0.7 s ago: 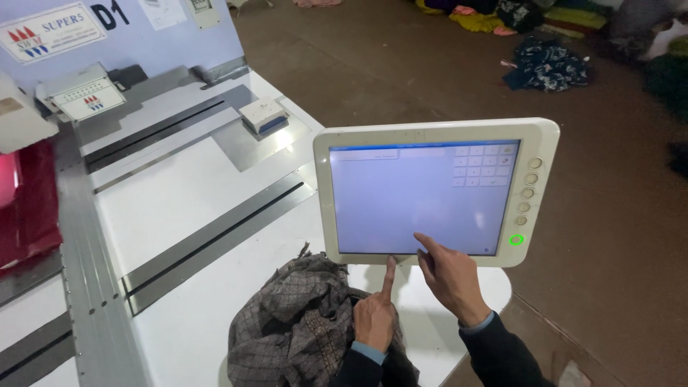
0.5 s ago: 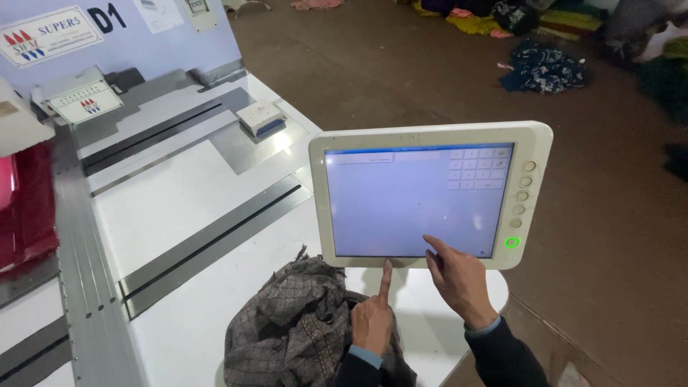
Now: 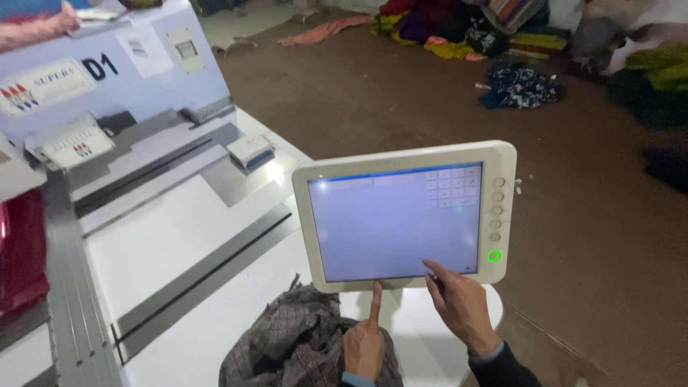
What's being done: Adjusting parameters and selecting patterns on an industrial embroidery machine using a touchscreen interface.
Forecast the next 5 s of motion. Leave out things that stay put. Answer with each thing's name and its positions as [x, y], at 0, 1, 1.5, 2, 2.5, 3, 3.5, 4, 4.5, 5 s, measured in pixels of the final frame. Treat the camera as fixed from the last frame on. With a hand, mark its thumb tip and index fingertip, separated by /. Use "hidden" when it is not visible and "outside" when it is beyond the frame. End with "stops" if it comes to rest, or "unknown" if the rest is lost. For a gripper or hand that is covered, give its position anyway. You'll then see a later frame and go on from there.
right hand: [427, 279]/[424, 261] [433, 297]/[431, 279] [471, 294]/[467, 276] [468, 292]/[463, 274] [412, 287]/[403, 254] [390, 274]/[381, 241] [397, 276]/[391, 244] [406, 269]/[401, 238] [405, 278]/[400, 251] [466, 293]/[462, 280]

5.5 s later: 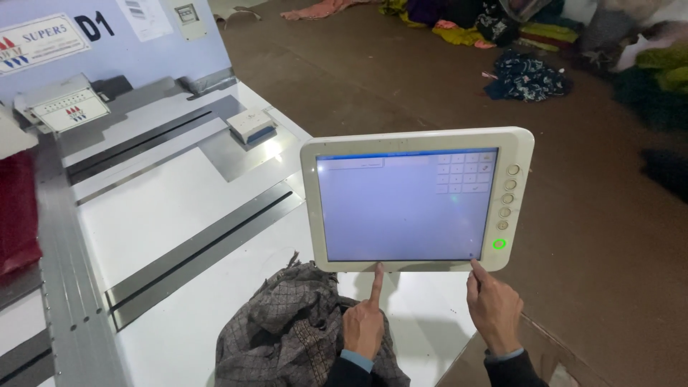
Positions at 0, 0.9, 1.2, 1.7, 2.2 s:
right hand: [475, 277]/[472, 263] [393, 253]/[388, 220] [398, 252]/[395, 219] [413, 227]/[410, 200] [412, 249]/[406, 227]

